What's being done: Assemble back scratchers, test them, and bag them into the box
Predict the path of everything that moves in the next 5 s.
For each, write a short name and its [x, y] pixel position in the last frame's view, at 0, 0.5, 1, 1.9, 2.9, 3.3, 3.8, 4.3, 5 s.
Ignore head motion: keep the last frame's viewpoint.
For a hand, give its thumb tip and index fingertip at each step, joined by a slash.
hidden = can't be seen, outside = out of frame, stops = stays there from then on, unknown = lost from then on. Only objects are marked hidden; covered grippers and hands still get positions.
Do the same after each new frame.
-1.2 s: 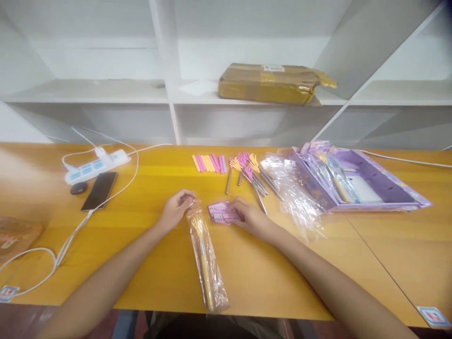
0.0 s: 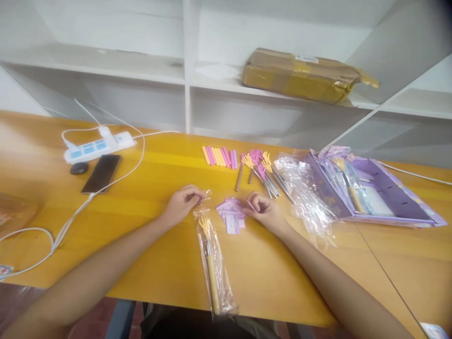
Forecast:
yellow back scratcher in clear bag: [213, 262] [211, 252] [215, 255] [216, 258] [216, 255] [217, 255] [217, 258] [218, 258] [209, 252]
pink label card: [244, 204] [215, 184] [211, 189] [207, 195] [207, 199] [207, 199] [207, 200] [208, 201] [206, 195]
left hand: [202, 196]/[205, 199] [197, 192]/[204, 191] [193, 189]/[204, 189] [192, 191]/[206, 188] [193, 194]/[205, 183] [194, 195]/[205, 184] [196, 197]/[208, 186] [199, 198]/[204, 190] [206, 201]/[207, 195]
right hand: [243, 209]/[260, 211] [219, 185]/[224, 183] [214, 189]/[214, 187] [214, 195]/[206, 190] [218, 196]/[207, 193] [217, 197]/[208, 193] [212, 195]/[213, 180] [210, 194]/[208, 187] [212, 197]/[206, 195]

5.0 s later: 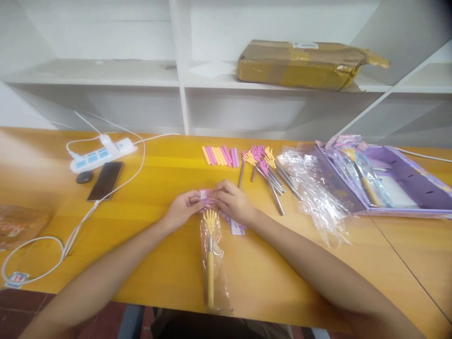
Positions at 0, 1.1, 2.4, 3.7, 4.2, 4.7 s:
yellow back scratcher in clear bag: [213, 254] [206, 258] [210, 256] [220, 238] [298, 204] [365, 175]
pink label card: [207, 197] [203, 198] [207, 199] [204, 188] [284, 164] [356, 142]
left hand: [207, 202]/[208, 196] [205, 202]/[205, 199] [205, 202]/[201, 202] [188, 185]/[195, 192] [191, 187]/[197, 199] [198, 193]/[200, 202]
right hand: [214, 198]/[207, 196] [210, 208]/[209, 205] [209, 201]/[206, 193] [216, 243]/[222, 245] unknown

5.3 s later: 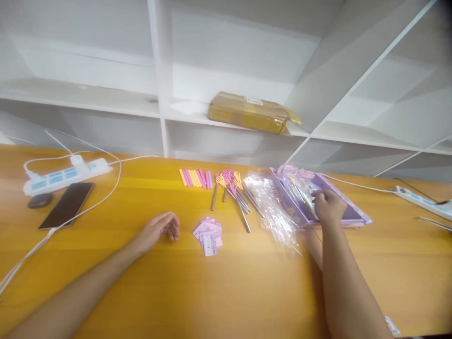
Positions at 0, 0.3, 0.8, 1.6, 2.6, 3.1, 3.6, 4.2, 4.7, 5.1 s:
telescopic back scratcher with yellow claw: [248, 194] [248, 194] [248, 194] [248, 194] [268, 173] [291, 149] [327, 171] [318, 171] [299, 172] [305, 180]
yellow handle sleeve: [183, 177] [183, 177] [183, 177] [183, 177] [178, 176] [182, 165] [226, 179] [224, 172] [216, 170] [217, 175]
left hand: [173, 214]/[177, 227] [171, 214]/[175, 226] [173, 214]/[175, 227] [175, 182]/[173, 178] [177, 176]/[171, 171] [179, 170]/[182, 169] [210, 182]/[226, 181] [207, 179]/[230, 172] [199, 178]/[222, 171] [196, 183]/[222, 174]
right hand: [320, 195]/[312, 194] [290, 173]/[284, 175] [239, 193]/[253, 194] [245, 194]/[248, 188] unknown

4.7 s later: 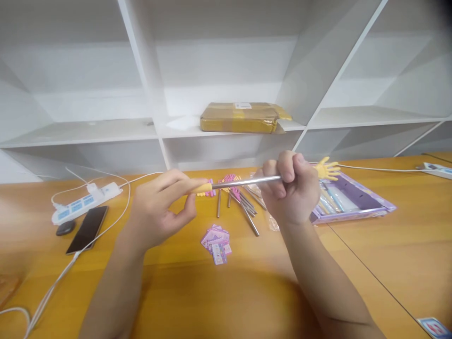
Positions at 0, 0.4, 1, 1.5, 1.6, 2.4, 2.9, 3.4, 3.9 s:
telescopic back scratcher with yellow claw: [275, 178] [280, 186] [279, 196] [236, 173] [238, 181] [243, 191] [230, 191] [222, 185] [228, 191]
yellow handle sleeve: [198, 188] [201, 196] [222, 203] [189, 181] [195, 185] [206, 194] [204, 193] hidden hidden
left hand: [190, 195]/[207, 187] [186, 201]/[204, 191] [205, 205]/[227, 196] [183, 188]/[195, 180] [185, 190]/[197, 183] [200, 196]/[209, 198] [199, 197]/[206, 190] [201, 194]/[205, 188] [200, 189]/[204, 189]
right hand: [298, 152]/[289, 185] [305, 157]/[297, 193] [285, 171]/[277, 204] [270, 153]/[256, 160] [266, 157]/[254, 160] [270, 169]/[261, 180] [240, 192]/[234, 192] [231, 188]/[229, 194] [234, 192]/[245, 198]

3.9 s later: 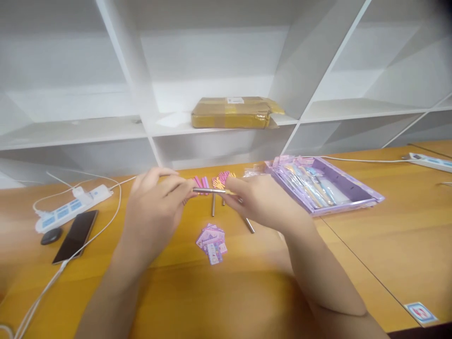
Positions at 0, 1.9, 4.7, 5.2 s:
telescopic back scratcher with yellow claw: [219, 191] [224, 168] [227, 165] [235, 165]
left hand: [189, 191]/[193, 190] [97, 176]/[80, 183] unknown
right hand: [225, 192]/[236, 197] [330, 149]/[346, 160] [338, 142]/[349, 149] [315, 153]/[324, 157]

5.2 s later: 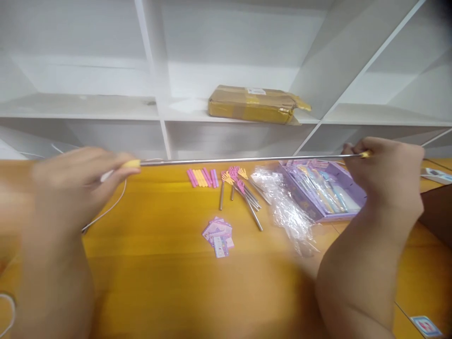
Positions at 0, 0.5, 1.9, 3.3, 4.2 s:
telescopic back scratcher with yellow claw: [251, 159] [222, 187] [211, 195] [220, 177] [233, 153]
yellow handle sleeve: hidden [202, 192] [184, 198] [173, 180] [86, 153]
right hand: [346, 153]/[358, 158] [234, 182]/[229, 182] [217, 189]/[221, 194] [246, 172]/[254, 179] [344, 142]/[356, 158]

